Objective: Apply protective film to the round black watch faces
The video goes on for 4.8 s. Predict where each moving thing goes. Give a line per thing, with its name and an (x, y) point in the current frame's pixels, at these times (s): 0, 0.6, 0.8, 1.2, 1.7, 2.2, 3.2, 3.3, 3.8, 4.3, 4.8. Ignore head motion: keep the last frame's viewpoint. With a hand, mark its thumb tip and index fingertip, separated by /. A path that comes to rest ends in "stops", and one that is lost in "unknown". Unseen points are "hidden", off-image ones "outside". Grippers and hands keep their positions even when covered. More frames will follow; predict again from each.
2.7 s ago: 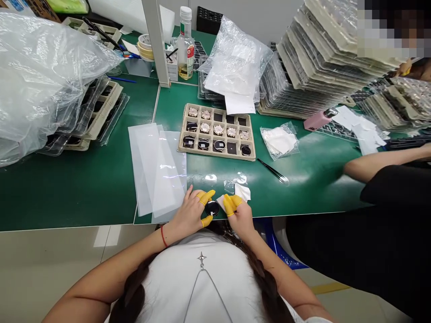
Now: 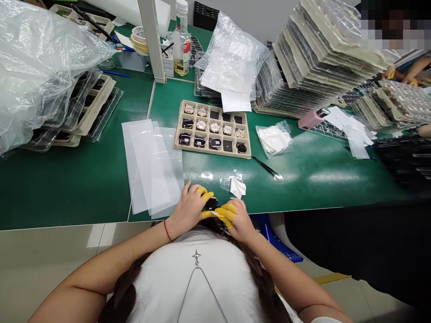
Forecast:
round black watch face: (211, 205) (212, 202) (210, 205) (214, 199) (211, 205) (211, 202) (211, 202) (210, 203) (208, 189) (228, 145) (229, 145)
small white and yellow scraper card: (215, 214) (222, 194) (217, 198) (218, 191) (214, 200) (219, 193) (217, 209) (214, 204) (223, 190) stops
left hand: (215, 212)/(212, 197) (213, 212)/(212, 198) (213, 211)/(210, 196) (214, 211)/(210, 195) (214, 211)/(213, 190) (212, 212)/(212, 187) (212, 212)/(213, 194) (211, 211)/(213, 191) (209, 194)/(215, 168) (230, 154)/(236, 147) (208, 118)/(208, 114)
right hand: (222, 217)/(214, 214) (224, 195)/(226, 204) (222, 195)/(224, 201) (221, 191)/(226, 199) (220, 199)/(219, 203) (223, 192)/(221, 196) (221, 212)/(214, 208) (219, 204)/(215, 202) (227, 191)/(221, 187) (239, 185)/(237, 177) (243, 183)/(236, 178)

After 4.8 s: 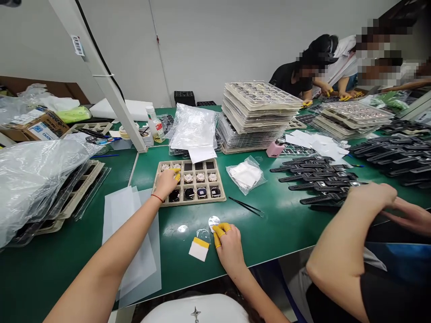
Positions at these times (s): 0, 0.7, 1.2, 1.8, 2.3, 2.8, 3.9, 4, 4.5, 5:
round black watch face: (176, 177) (174, 178) (180, 244) (174, 237) (162, 240) (179, 247) (156, 246) (116, 244) (129, 272) (138, 250)
small white wiping cloth: (214, 223) (214, 223) (214, 223) (214, 223) (214, 223) (190, 254) (205, 222) (213, 213) stops
black tweezers: (246, 206) (246, 206) (246, 206) (246, 206) (246, 206) (246, 206) (246, 206) (246, 206) (249, 204) (168, 245)
left hand: (178, 175)/(179, 171) (175, 177)/(175, 174) (187, 237)/(187, 231) (178, 250)/(177, 226) (167, 247)/(167, 226) (180, 261)/(180, 240) (155, 258)/(154, 236) (124, 253)/(118, 236) (126, 281)/(130, 263) (136, 260)/(140, 245)
right hand: (219, 233)/(212, 228) (218, 231)/(215, 224) (184, 246)/(180, 230) (175, 237)/(175, 228) (195, 223)/(193, 214) (190, 251)/(186, 249) (203, 223)/(201, 220) (219, 214)/(219, 208) (257, 215)/(257, 214) (155, 256)/(163, 248)

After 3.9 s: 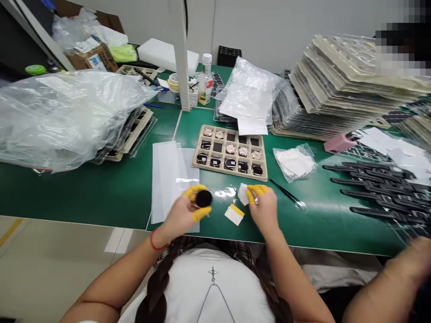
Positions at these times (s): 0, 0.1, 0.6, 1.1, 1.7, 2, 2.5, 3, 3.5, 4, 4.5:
round black watch face: (203, 198) (168, 186) (170, 210) (177, 197) (178, 197) (178, 197) (178, 196) (178, 194) (216, 208) (215, 215) (215, 219)
small white wiping cloth: (244, 193) (250, 188) stops
black tweezers: (286, 192) (286, 192) (285, 191) (212, 201) (204, 199) (203, 199) (201, 198) (233, 206) (280, 214) (266, 208) (264, 206)
round clear protective film: hidden hidden hidden hidden hidden hidden hidden (199, 208) (225, 214) (218, 216) (218, 218)
left hand: (208, 208)/(203, 190) (180, 195)/(171, 180) (172, 216)/(173, 204) (179, 203)/(182, 193) (179, 203)/(183, 193) (180, 203)/(183, 192) (179, 202)/(183, 192) (178, 199)/(179, 189) (217, 218)/(219, 199) (217, 227)/(222, 206) (218, 231)/(223, 211)
right hand: (247, 193)/(243, 190) (261, 190)/(260, 185) (294, 203)/(292, 203) (205, 206)/(207, 202) (187, 205)/(190, 207) (187, 204)/(190, 207) (184, 204)/(188, 206) (208, 213)/(210, 211) (250, 212)/(246, 212) (243, 209)/(242, 214) (242, 207)/(241, 211)

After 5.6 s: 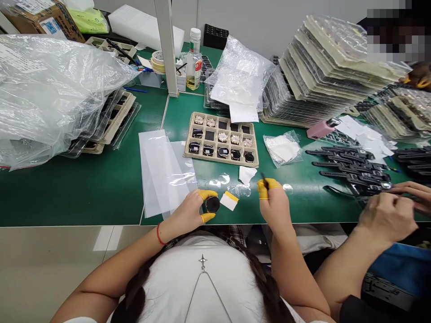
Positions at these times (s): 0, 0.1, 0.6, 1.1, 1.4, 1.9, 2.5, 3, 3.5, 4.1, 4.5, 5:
small white and yellow scraper card: (229, 201) (229, 201) (226, 201) (216, 198) (218, 199) (214, 192) (211, 193) (211, 215) (216, 215) (220, 215) (225, 201) (223, 201)
black tweezers: (265, 182) (254, 187) stops
left hand: (214, 214)/(219, 199) (212, 212)/(216, 199) (209, 212)/(213, 194) (211, 212)/(212, 194) (210, 212)/(213, 193) (209, 211)/(213, 189) (211, 211)/(212, 185) (210, 210)/(215, 199) stops
right hand: (258, 186)/(253, 186) (259, 190)/(256, 188) (229, 203)/(226, 200) (217, 195)/(219, 202) (220, 197)/(217, 200) (216, 191)/(216, 194) (213, 192)/(213, 194) (215, 218)/(209, 218) (223, 215)/(214, 215) (226, 215)/(216, 217) (229, 201)/(230, 209) (226, 199)/(226, 207)

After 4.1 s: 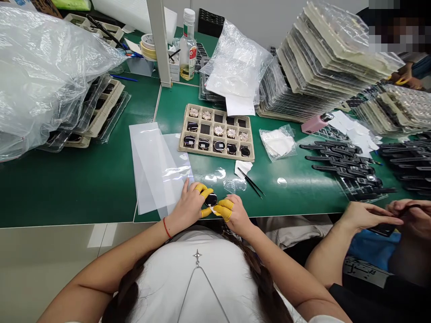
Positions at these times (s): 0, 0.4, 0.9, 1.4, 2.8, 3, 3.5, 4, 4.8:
round black watch face: (210, 200) (210, 200) (210, 201) (211, 200) (218, 199) (214, 199) (209, 149) (205, 130) (205, 130)
round black watch face: (218, 130) (218, 130) (218, 130) (218, 130) (218, 130) (218, 130) (218, 130) (218, 130) (218, 185)
small white and yellow scraper card: (215, 210) (221, 196) (219, 196) (222, 196) (221, 188) (228, 183) stops
left hand: (211, 208)/(212, 194) (209, 207)/(211, 193) (210, 207)/(210, 194) (210, 207)/(212, 191) (219, 210)/(213, 192) (223, 209)/(216, 184) (214, 157)/(215, 135) (221, 131)/(218, 127) (215, 195)/(216, 169)
right hand: (222, 210)/(212, 212) (225, 195)/(225, 203) (222, 193)/(222, 202) (223, 195)/(220, 197) (222, 189)/(223, 193) (236, 183)/(231, 179) (231, 186)/(229, 177) (234, 183)/(231, 177) (220, 181)/(217, 176)

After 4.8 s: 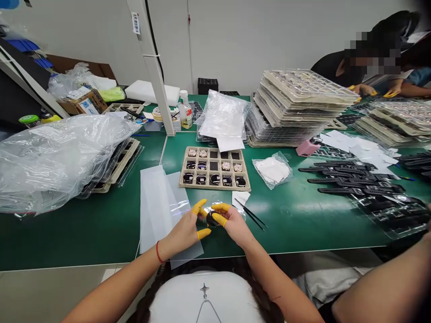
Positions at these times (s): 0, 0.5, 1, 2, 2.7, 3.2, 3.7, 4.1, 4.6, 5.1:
round black watch face: (212, 219) (197, 223) (192, 216) (202, 224) (169, 212) (170, 213) (175, 199) stops
small white wiping cloth: (240, 199) (240, 199) (240, 199) (195, 232) (192, 198) stops
black tweezers: (252, 214) (252, 214) (252, 214) (252, 214) (247, 210) (228, 198) (199, 199) stops
left hand: (209, 229)/(209, 203) (200, 230)/(203, 210) (198, 223)/(196, 205) (203, 234)/(206, 216) (174, 220)/(170, 205) (170, 219)/(172, 208) (175, 207)/(177, 196) (178, 204)/(179, 194) stops
right hand: (211, 214)/(210, 209) (203, 220)/(203, 217) (215, 209)/(213, 207) (202, 229)/(198, 229) (250, 215)/(252, 214) (229, 196)/(226, 196) (197, 199)/(196, 199) (197, 201)/(201, 202) (193, 206)/(194, 202) (192, 203)/(195, 201)

